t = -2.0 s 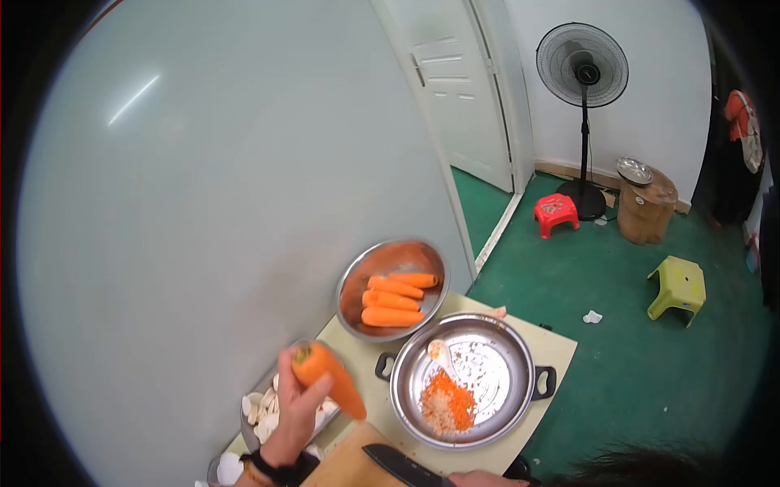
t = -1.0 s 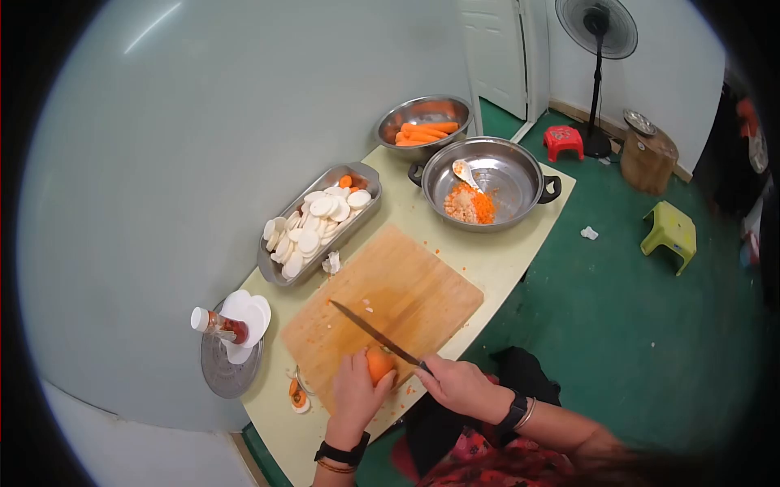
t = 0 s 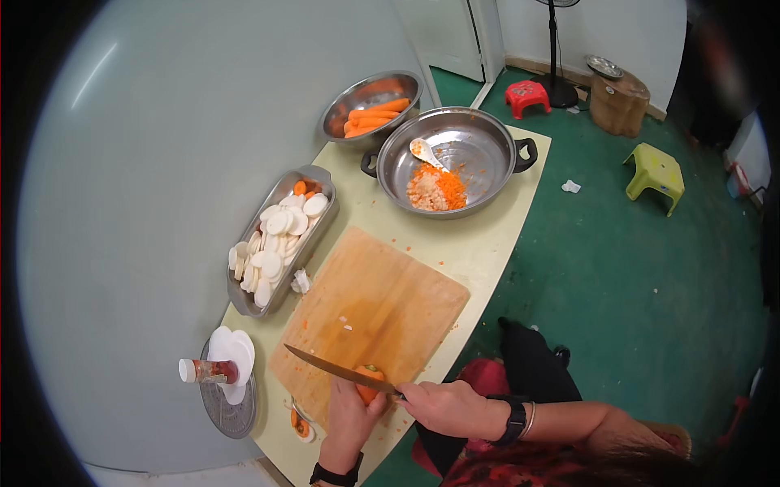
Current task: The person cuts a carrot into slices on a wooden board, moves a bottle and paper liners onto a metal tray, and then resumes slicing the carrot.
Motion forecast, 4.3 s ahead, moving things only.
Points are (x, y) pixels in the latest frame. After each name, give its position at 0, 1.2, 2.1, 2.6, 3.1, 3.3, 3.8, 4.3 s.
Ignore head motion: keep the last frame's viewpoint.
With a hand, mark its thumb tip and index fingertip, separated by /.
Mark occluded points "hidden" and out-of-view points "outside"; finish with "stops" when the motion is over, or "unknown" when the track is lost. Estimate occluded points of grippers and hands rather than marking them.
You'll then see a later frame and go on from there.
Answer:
black kitchen knife: (345, 373) (340, 360) (357, 363) (354, 364) (356, 361) (362, 344) (402, 283) (401, 280)
left hand: (383, 392)/(360, 369) (383, 394)/(359, 375) (384, 390)/(359, 376) (379, 389)/(355, 379) (387, 389)/(361, 376) (383, 388)/(355, 372) (385, 393)/(349, 362) (397, 360)/(393, 330)
right hand: (406, 403)/(407, 392) (390, 391)/(402, 386) (408, 392)/(416, 388) (405, 391)/(406, 388) (392, 384)/(401, 381) (401, 363)/(408, 363) (426, 323)/(439, 335) (425, 322)/(436, 332)

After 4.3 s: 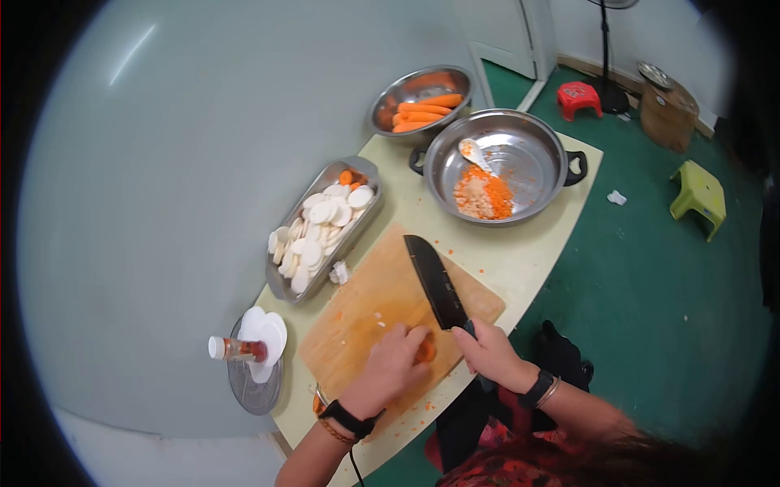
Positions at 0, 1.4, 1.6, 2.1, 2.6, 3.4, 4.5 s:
large peeled carrot: hidden (383, 390) (383, 390) (390, 371) (388, 375) (388, 373) (395, 363)
black kitchen knife: (439, 286) (437, 291) (436, 292) (380, 366) (374, 372) (379, 365) (386, 369)
carrot stem end: (427, 351) (315, 404) stops
left hand: (424, 364)/(425, 334) (326, 421)/(305, 407) (365, 430)/(342, 407) (403, 384)/(376, 365) (406, 386)/(386, 369) (406, 385)/(382, 368) (403, 383)/(378, 377)
right hand: (457, 331)/(466, 342) (454, 332)/(458, 342) (453, 331)/(458, 342) (428, 403)/(440, 397) (422, 405)/(437, 402) (427, 400)/(436, 396) (429, 393)/(442, 393)

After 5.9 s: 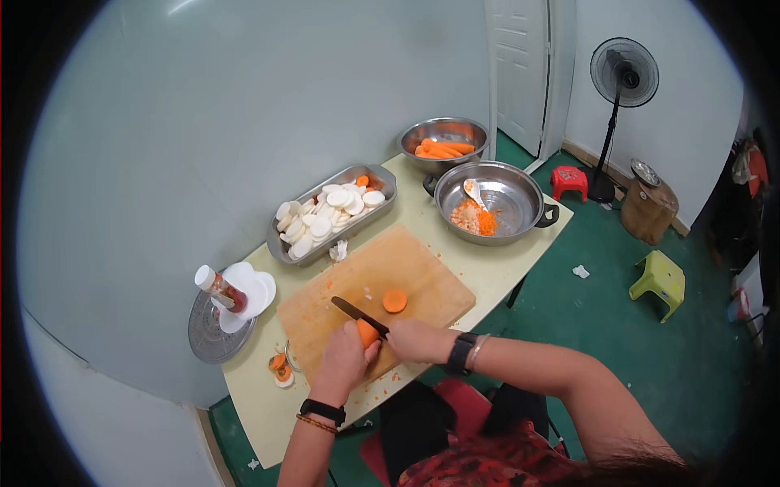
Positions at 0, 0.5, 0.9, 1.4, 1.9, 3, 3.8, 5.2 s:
black kitchen knife: (362, 318) (397, 273) (358, 316) (361, 314) (364, 312) (349, 324) (350, 327) (343, 315)
white-capped sauce bottle: (222, 289) (222, 289) (222, 289) (222, 289) (222, 289) (224, 286) (213, 285) (204, 283)
left hand: (375, 345)/(357, 330) (377, 349)/(351, 325) (375, 348)/(352, 329) (376, 347)/(356, 335) (373, 347)/(352, 334) (232, 296)/(202, 298) (215, 272)/(201, 275) (226, 290)/(199, 295)
right hand: (386, 337)/(401, 345) (424, 316)/(431, 316) (396, 347)/(404, 347) (395, 348)/(404, 346) (393, 345)/(401, 344) (359, 365)/(369, 335) (361, 362)/(366, 325) (354, 347)/(364, 321)

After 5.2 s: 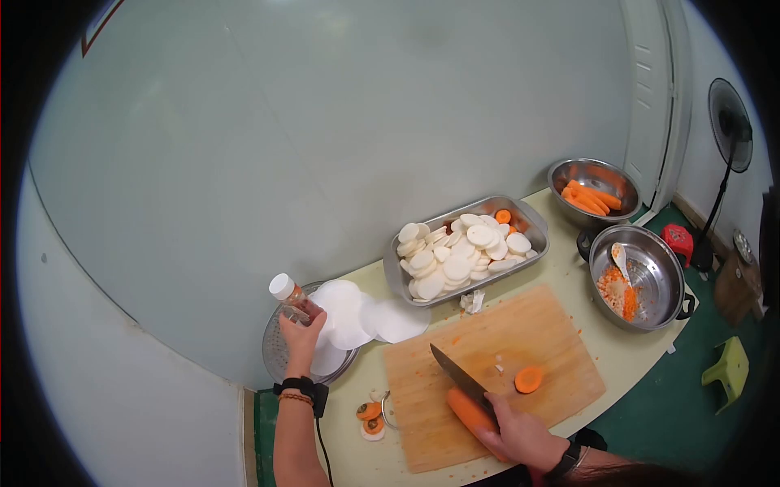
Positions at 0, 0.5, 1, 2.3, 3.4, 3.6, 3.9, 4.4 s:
black kitchen knife: (463, 379) (481, 347) (480, 356) (471, 333) (471, 333) (471, 333) (471, 333) hidden
round white paper liners: (363, 317) (363, 317) (363, 317) (384, 319) (371, 302) (368, 297) (366, 297) (366, 310)
left hand: (324, 315)/(286, 309) (362, 331)/(323, 321) (394, 319)/(356, 292) (390, 336)/(368, 340) (379, 320)/(371, 332) (374, 310)/(370, 320) (376, 301)/(373, 306) (372, 321)/(368, 319)
right hand: (479, 434)/(494, 401) (509, 374)/(509, 350) (508, 379)/(501, 353) (400, 336)/(402, 313) (386, 319)/(381, 301) (387, 315)/(383, 300) (383, 316)/(380, 302) (379, 314)/(390, 306)

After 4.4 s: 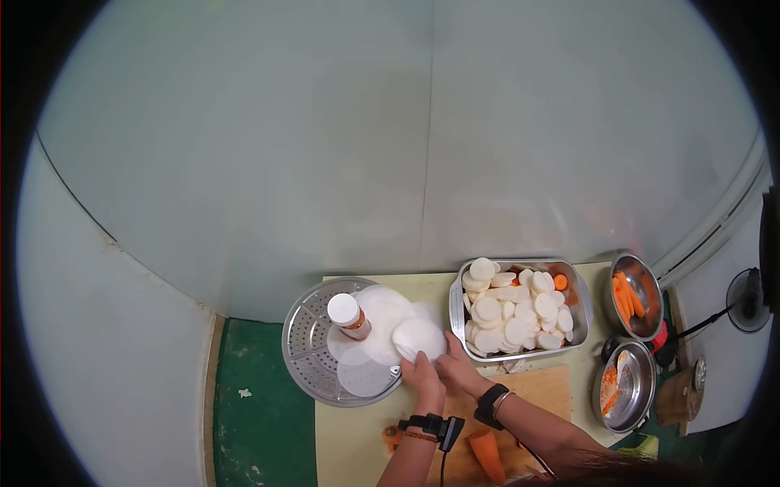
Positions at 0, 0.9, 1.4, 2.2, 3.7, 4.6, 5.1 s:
large peeled carrot: (486, 455) (486, 455) (486, 455) (486, 455) (486, 455) (492, 450) (508, 456)
black kitchen knife: hidden hidden hidden hidden (491, 395) (504, 398) (504, 433)
white-capped sauce bottle: (350, 317) (350, 317) (353, 310) (329, 356) (347, 345) stops
round white paper liners: (417, 338) (388, 327) (390, 324) (364, 328) (363, 353) stops
left hand: (422, 353)/(415, 346) (390, 359)/(354, 358) (372, 316)/(330, 302) (353, 359)/(315, 343) (408, 448)/(379, 432) (501, 457)/(486, 441) (522, 458)/(504, 450)
right hand: (436, 355)/(440, 339) (404, 336)/(423, 311) (400, 337)/(416, 309) (377, 348)/(385, 321) (504, 416)/(507, 397) (549, 430)/(550, 416) (558, 456)/(556, 449)

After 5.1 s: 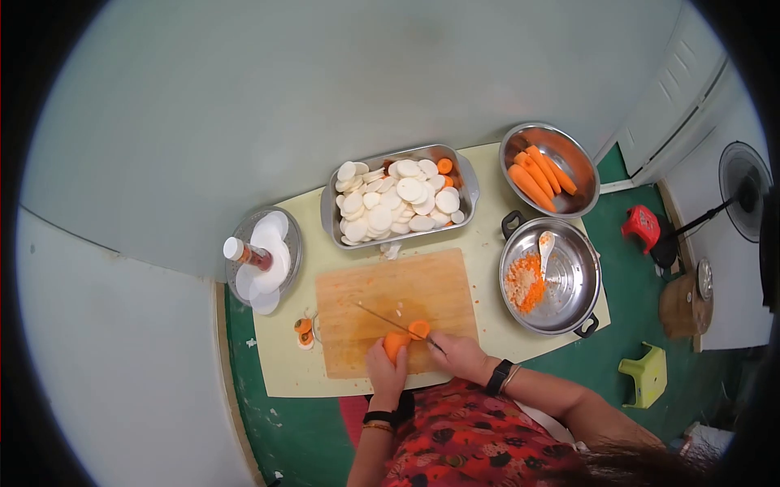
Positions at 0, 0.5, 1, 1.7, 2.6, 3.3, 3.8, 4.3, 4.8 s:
right hand: (430, 349)/(432, 341) (425, 353)/(424, 347) (428, 355)/(426, 349) (427, 358)/(429, 354) (419, 352)/(421, 348) (417, 341)/(424, 339) (415, 354)/(423, 352) (423, 356)/(425, 353) (426, 362)/(427, 359)

